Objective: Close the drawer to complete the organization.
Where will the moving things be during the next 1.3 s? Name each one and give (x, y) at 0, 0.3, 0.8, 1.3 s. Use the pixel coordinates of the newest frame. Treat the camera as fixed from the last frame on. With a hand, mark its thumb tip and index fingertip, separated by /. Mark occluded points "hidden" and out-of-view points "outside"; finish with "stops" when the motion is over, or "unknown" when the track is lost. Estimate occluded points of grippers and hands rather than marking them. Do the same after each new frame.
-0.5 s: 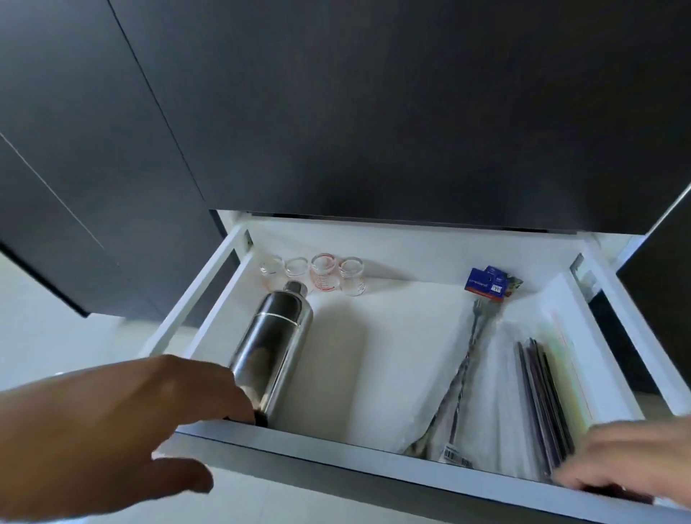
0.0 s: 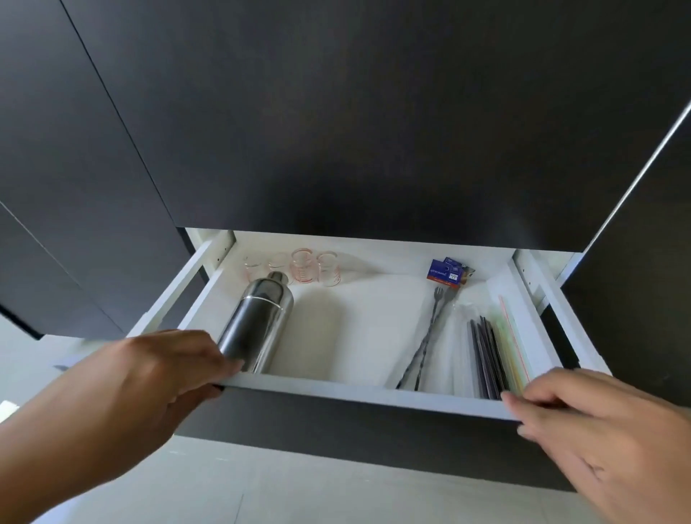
white drawer with dark front: (362, 411) (367, 339) (366, 284) (366, 280)
left hand: (220, 392)/(241, 377) (247, 319)/(263, 278) (289, 275)/(261, 220) (301, 298)/(279, 251)
right hand: (540, 432)/(511, 425) (536, 340)/(508, 311) (435, 342)/(462, 277) (448, 335)/(451, 275)

